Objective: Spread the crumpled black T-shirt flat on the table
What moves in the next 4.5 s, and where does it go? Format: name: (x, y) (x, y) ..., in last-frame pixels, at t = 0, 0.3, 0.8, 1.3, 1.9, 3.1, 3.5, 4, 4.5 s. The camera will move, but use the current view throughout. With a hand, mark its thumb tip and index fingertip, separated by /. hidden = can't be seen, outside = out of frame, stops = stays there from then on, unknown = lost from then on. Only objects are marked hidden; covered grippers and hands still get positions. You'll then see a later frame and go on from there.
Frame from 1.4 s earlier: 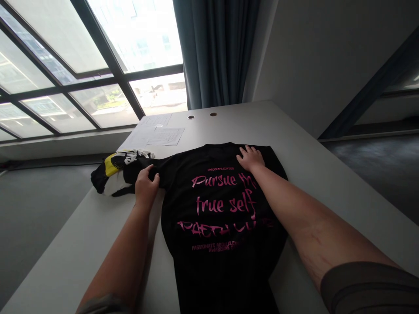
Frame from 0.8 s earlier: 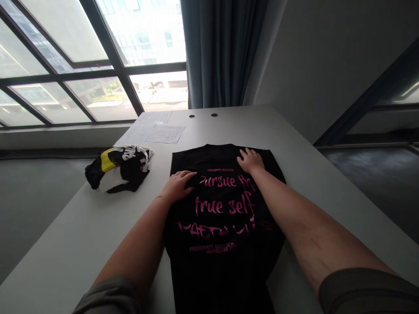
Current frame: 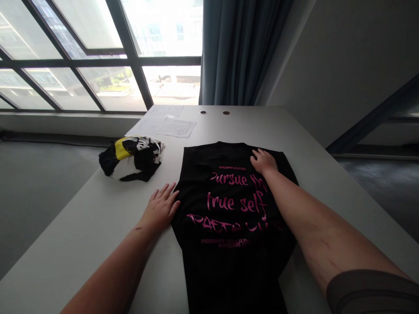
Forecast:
black T-shirt with pink lettering: (233, 216) (234, 216) (234, 217) (236, 217) (236, 218) (234, 216) (234, 219) (230, 219) (231, 226)
left hand: (178, 202)/(181, 192) (179, 191)/(183, 183) (183, 182)/(181, 179) (180, 177)/(181, 176) (178, 181)/(181, 180) (174, 181)/(174, 180) (173, 192)/(183, 183) (177, 195)/(180, 187) (189, 247)/(197, 229)
right hand: (251, 156)/(254, 150) (253, 156)/(255, 151) (198, 166)/(199, 155) (213, 152)/(215, 147) (214, 157)/(210, 158) (208, 161)/(210, 154) (205, 160)/(210, 152) (274, 218)/(269, 201) (272, 257)/(265, 255)

